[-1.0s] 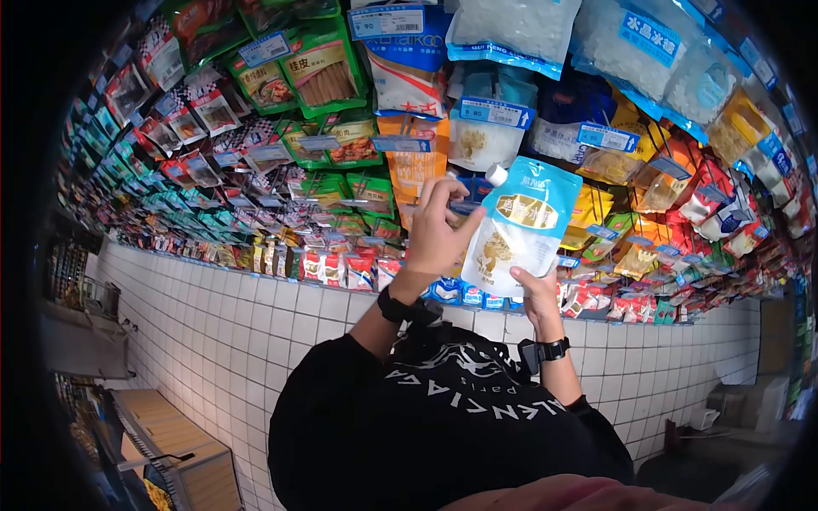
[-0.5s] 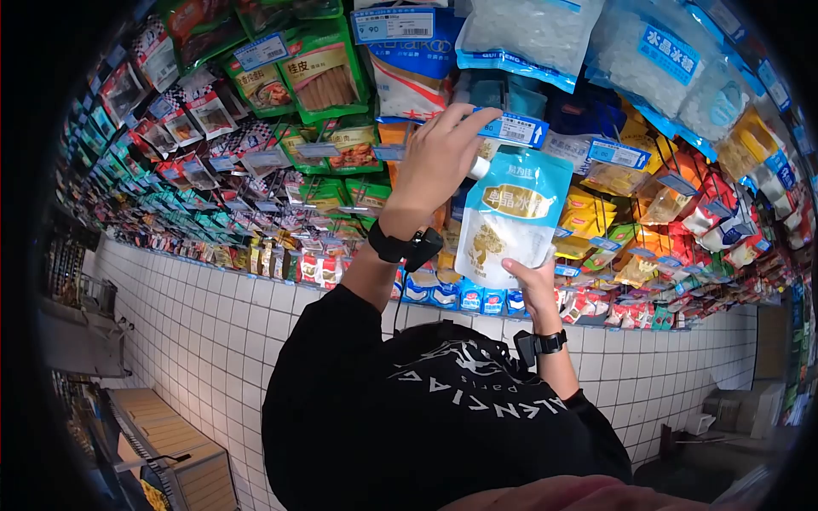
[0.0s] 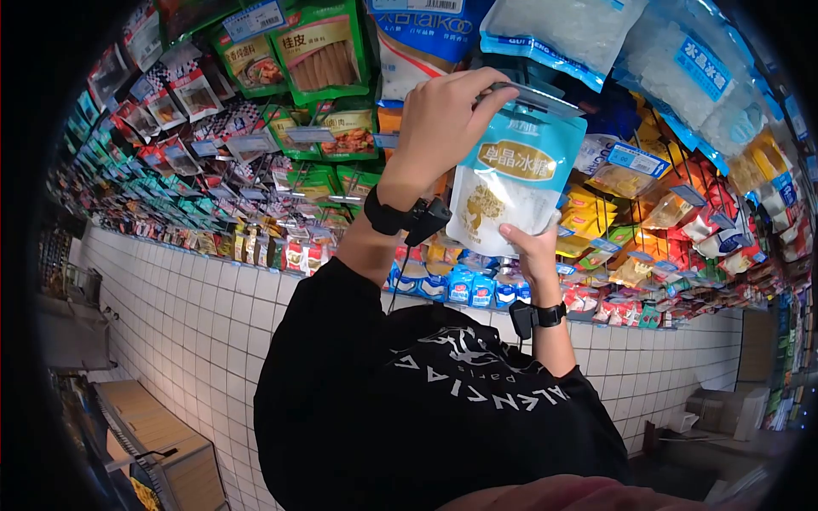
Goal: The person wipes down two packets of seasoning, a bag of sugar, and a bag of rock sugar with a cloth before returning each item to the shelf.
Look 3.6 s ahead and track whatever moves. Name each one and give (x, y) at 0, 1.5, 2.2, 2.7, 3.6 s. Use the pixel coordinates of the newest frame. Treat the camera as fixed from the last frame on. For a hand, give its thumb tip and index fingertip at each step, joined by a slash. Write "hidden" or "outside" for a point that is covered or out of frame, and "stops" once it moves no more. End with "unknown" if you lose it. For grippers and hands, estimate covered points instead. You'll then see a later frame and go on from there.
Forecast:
blue and white price tag holder: (537, 98) (537, 100) (541, 96) (541, 99) (531, 119)
left hand: (509, 97)/(502, 85) (506, 96)/(500, 87) (514, 98)/(503, 77) (517, 103)/(512, 85) (494, 112)/(509, 96)

